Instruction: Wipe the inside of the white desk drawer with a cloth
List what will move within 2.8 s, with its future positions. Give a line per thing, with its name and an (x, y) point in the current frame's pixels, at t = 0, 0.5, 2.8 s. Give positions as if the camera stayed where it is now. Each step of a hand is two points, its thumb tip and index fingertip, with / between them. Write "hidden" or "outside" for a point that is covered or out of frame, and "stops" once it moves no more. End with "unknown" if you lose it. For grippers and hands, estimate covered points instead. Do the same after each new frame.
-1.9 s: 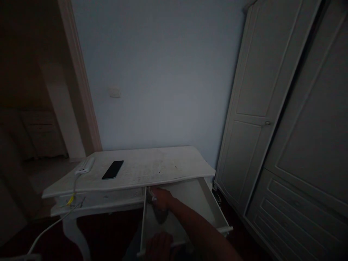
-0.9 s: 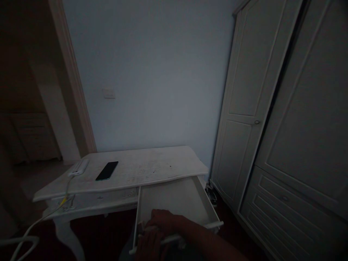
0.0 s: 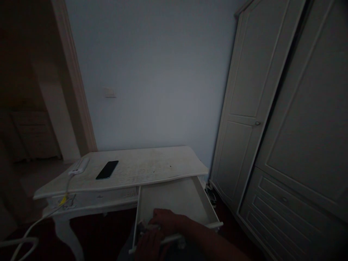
patterned grey cleaning cloth: (147, 228) (150, 226) (149, 203)
right hand: (158, 235)/(149, 229) (161, 234)/(154, 229) (148, 196)/(147, 187)

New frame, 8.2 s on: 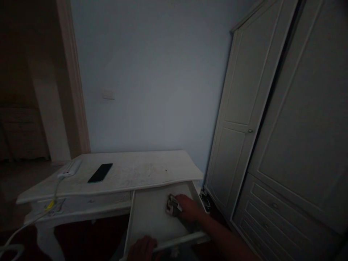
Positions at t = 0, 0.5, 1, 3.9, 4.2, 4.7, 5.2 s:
patterned grey cleaning cloth: (173, 206) (155, 205) (177, 202) (206, 200) (200, 196) (164, 206) (147, 221)
right hand: (178, 214)/(173, 201) (153, 212)/(153, 197) (176, 204)/(174, 192) (202, 196)/(198, 191) (199, 201)/(196, 191) (159, 205)/(158, 196) (149, 237)/(146, 225)

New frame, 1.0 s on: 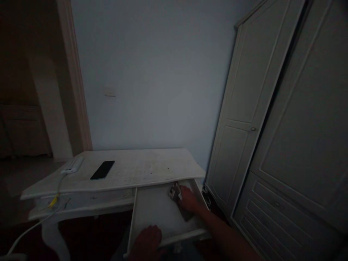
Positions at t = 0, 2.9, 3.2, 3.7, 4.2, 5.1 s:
patterned grey cleaning cloth: (179, 199) (209, 198) (203, 194) (166, 204) (150, 218) (165, 222)
left hand: (161, 246)/(161, 237) (157, 245)/(159, 232) (159, 247)/(160, 233) (161, 249)/(162, 237) (155, 227)/(157, 216) (163, 234)/(164, 214)
right hand: (179, 202)/(177, 190) (205, 194)/(201, 189) (201, 199)/(198, 189) (162, 202)/(161, 194) (153, 234)/(149, 222) (169, 254)/(174, 241)

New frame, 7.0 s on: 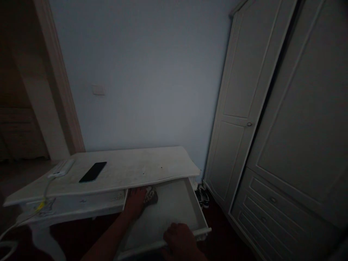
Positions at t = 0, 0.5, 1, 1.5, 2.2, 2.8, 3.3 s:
patterned grey cleaning cloth: (159, 211) (149, 229) (136, 211) (124, 196) (131, 214) (138, 231) (158, 223)

